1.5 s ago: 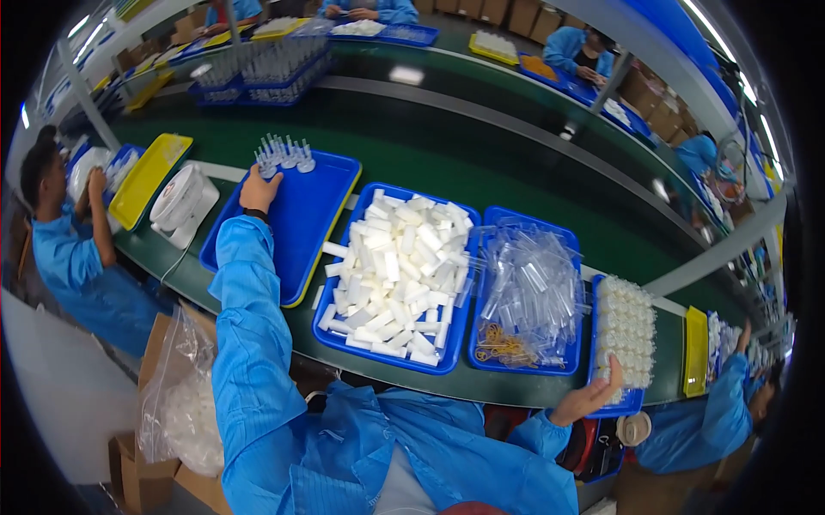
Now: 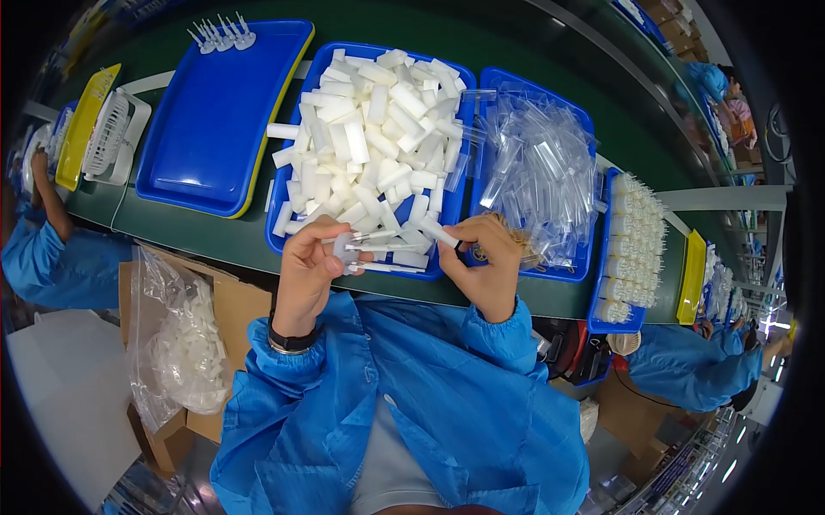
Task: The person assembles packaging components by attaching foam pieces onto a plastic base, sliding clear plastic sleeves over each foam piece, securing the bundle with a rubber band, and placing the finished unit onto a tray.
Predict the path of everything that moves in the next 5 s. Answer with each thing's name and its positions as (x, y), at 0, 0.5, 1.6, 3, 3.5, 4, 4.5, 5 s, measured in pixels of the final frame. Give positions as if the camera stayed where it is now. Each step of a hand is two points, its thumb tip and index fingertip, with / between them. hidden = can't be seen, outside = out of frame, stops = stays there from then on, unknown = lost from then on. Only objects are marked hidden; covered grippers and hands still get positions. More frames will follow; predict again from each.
white plastic base with prongs: (353, 248) (367, 255) (390, 283) (376, 255) (372, 253) (384, 261) (385, 263) (390, 268)
white foam piece: (438, 233) (460, 244) (453, 270) (400, 240) (395, 237) (406, 242) (411, 247) (416, 252)
white foam piece: hidden hidden hidden hidden (428, 230) (472, 242) (474, 250) (457, 265)
left hand: (330, 262)/(343, 224) (354, 273)/(361, 234) (382, 306)/(384, 265) (367, 270)/(372, 225) (365, 267)/(370, 224) (378, 277)/(381, 235) (382, 282)/(386, 240) (388, 286)/(393, 245)
right hand: (446, 245)/(453, 229) (469, 256)/(477, 244) (465, 282)/(469, 268) (426, 253)/(425, 237) (436, 248)/(433, 226) (483, 260)/(478, 238) (478, 268)/(476, 253) (466, 282)/(467, 271)

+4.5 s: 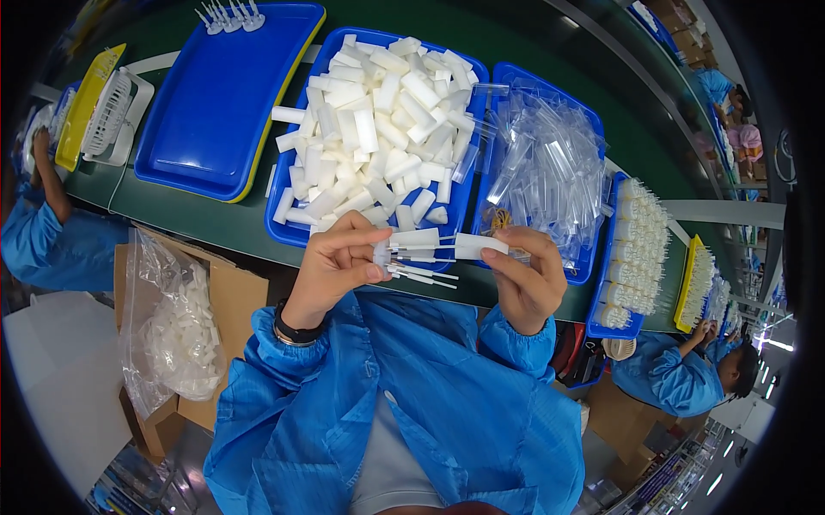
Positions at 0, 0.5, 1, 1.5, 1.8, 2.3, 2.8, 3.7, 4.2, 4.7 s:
white plastic base with prongs: (391, 255) (395, 260) (401, 273) (393, 270) (354, 243) (371, 241) (391, 257) (400, 271) (357, 241) (359, 242)
white foam piece: (415, 239) (420, 245) (428, 253) (417, 253) (384, 219) (394, 221) (412, 235) hidden hidden hidden
white foam piece: (480, 246) (462, 260) (447, 266) (420, 264) (386, 230) (400, 232) (417, 243) hidden hidden hidden
white foam piece: hidden hidden hidden hidden hidden (445, 219) (472, 252) (424, 264) (384, 226) (383, 227)
left hand: (384, 274)/(390, 231) (389, 279)/(397, 237) (395, 289)/(405, 246) (384, 284)/(396, 240) (333, 253)/(351, 216) (369, 265)/(371, 208) (385, 277)/(393, 224) (402, 294)/(412, 240) (353, 254)/(357, 212) (354, 257)/(358, 214)
right hand: (482, 265)/(482, 249) (470, 279)/(472, 267) (462, 280)/(467, 266) (453, 274)/(453, 252) (434, 249)/(433, 227) (461, 229)/(460, 211) (484, 267)/(491, 256) (447, 284)/(443, 265) (433, 260)/(429, 239) (452, 256)/(447, 240)

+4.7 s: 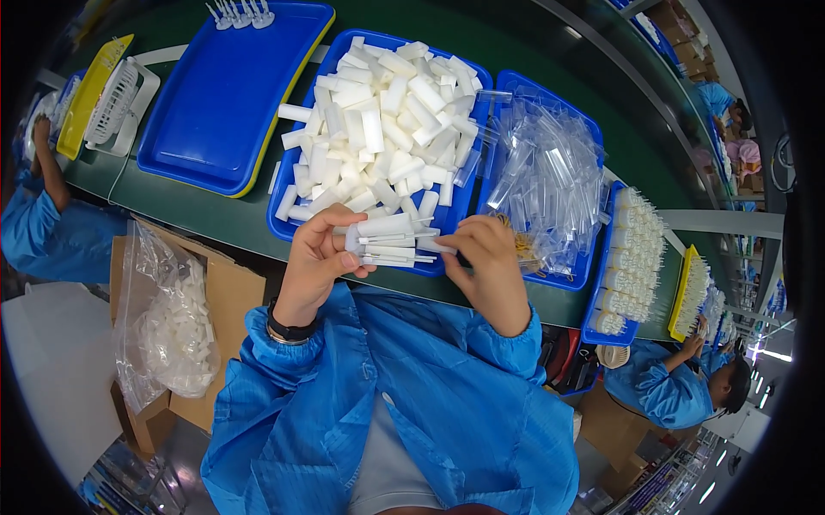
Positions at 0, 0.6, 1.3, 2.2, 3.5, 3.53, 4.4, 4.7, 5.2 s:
white plastic base with prongs: (361, 241) (384, 253) (384, 256) (397, 278) (348, 232) (347, 232) (373, 248) (383, 259) (397, 276)
white foam piece: (385, 227) (408, 238) (409, 240) hidden hidden hidden hidden hidden hidden
white foam piece: (436, 243) (454, 253) (452, 257) (425, 274) hidden hidden hidden hidden hidden
white foam piece: hidden hidden hidden hidden (417, 240) (418, 241) (466, 262) (457, 260) (420, 270)
left hand: (356, 256)/(360, 214) (383, 270)/(385, 229) (383, 273)/(385, 233) (394, 295)/(402, 256) (345, 244)/(350, 202) (344, 244)/(349, 200) (370, 266)/(376, 220) (382, 276)/(388, 234) (396, 287)/(407, 251)
right hand: (451, 258)/(447, 242) (466, 268)/(468, 253) (471, 281)/(466, 258) (457, 306)/(447, 288) (428, 251)/(428, 235) (429, 251)/(429, 236) (465, 272)/(482, 260) (470, 272)/(470, 258) (451, 292)/(433, 268)

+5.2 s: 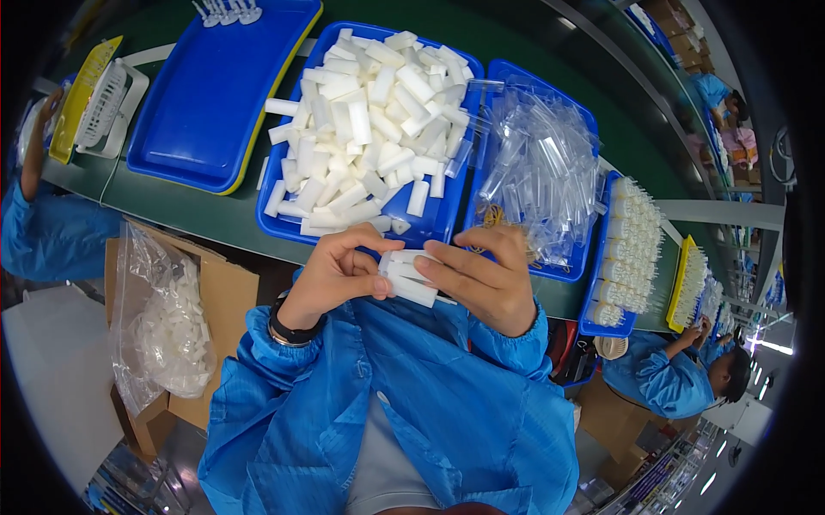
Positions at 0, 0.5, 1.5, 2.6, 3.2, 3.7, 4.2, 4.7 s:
white plastic base with prongs: (388, 270) (384, 250) (387, 261) (381, 258) (379, 261) (375, 262) (364, 276) (389, 270)
clear plastic sleeve: hidden hidden (447, 265) (443, 269) (440, 269) (431, 266) (434, 284) (421, 267)
left hand: (387, 282)/(398, 244) (386, 274)/(398, 226) (396, 284)/(401, 253) (400, 282)/(399, 255) (403, 280)/(403, 257) (401, 274)/(408, 253) (357, 259)/(388, 248) (378, 253)/(405, 248)
right hand: (444, 286)/(424, 262) (551, 233)/(573, 221) (456, 281)/(467, 253) (450, 292)/(453, 265) (444, 291)/(453, 255) (449, 282)/(459, 255) (453, 299)/(456, 272) (440, 289)/(441, 260)

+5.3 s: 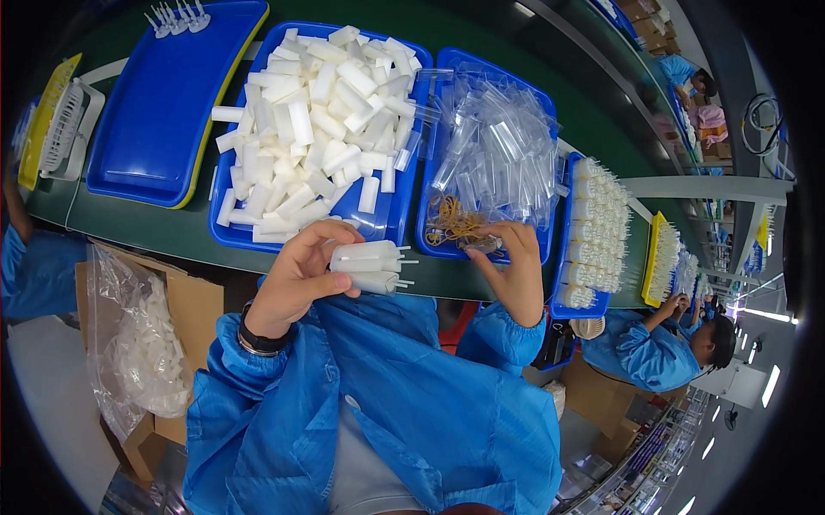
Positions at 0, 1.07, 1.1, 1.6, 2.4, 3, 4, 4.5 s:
white plastic base with prongs: (340, 264) (346, 268) (344, 267) (348, 265) (344, 268) stops
clear plastic sleeve: (481, 241) (424, 265) (422, 265) (394, 270) (396, 270) (389, 282) (375, 274) (373, 265)
left hand: (349, 281)/(352, 242) (362, 286)/(366, 248) (362, 286)/(366, 248) (368, 283)/(370, 252) (366, 283)/(370, 255) (365, 283)/(369, 265) (335, 259)/(360, 252) (355, 289)/(355, 262)
right hand: (478, 252)/(488, 230) (427, 279)/(427, 249) (424, 276)/(423, 246) (383, 288)/(409, 231) (420, 293)/(415, 271) (405, 300)/(405, 283) (399, 294)/(391, 268) (475, 229)/(483, 210)

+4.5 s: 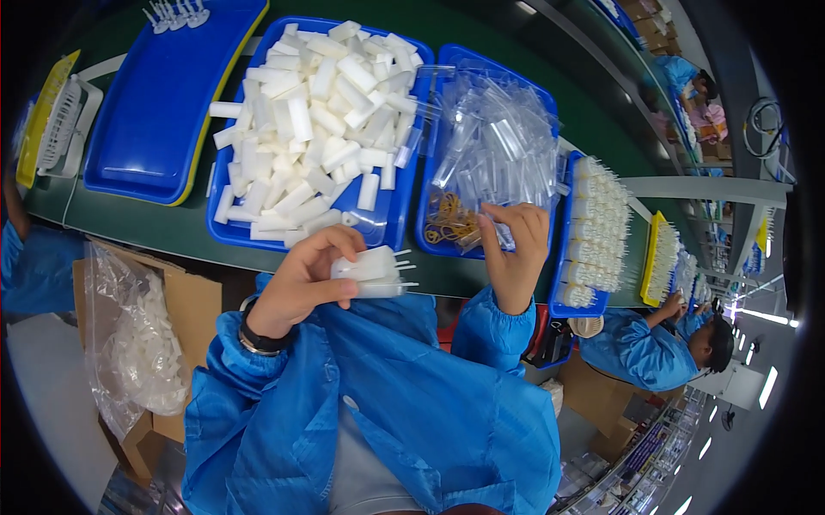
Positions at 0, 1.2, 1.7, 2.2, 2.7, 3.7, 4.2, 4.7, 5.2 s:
white plastic base with prongs: (343, 273) (351, 273) (347, 275) (345, 278) (337, 272) (350, 278) (351, 271) (354, 273) (360, 277)
clear plastic sleeve: (500, 233) (413, 275) (409, 276) (403, 282) (409, 269) (380, 266) hidden hidden hidden
clear plastic sleeve: hidden hidden hidden hidden hidden hidden (453, 217) (434, 264) (419, 270)
left hand: (353, 287)/(353, 260) (371, 293)/(375, 257) (370, 292)/(372, 263) (374, 289)/(373, 269) (342, 274)/(357, 244) (367, 294)/(370, 254) (370, 294)/(374, 251) (375, 295)/(379, 259) (388, 295)/(388, 263)
right hand: (474, 227)/(483, 208) (416, 291)/(430, 264) (421, 292)/(432, 262) (411, 300)/(429, 276) (425, 287)/(435, 260) (446, 219)/(453, 186) (449, 226)/(468, 205) (426, 272)/(454, 247) (412, 287)/(446, 261)

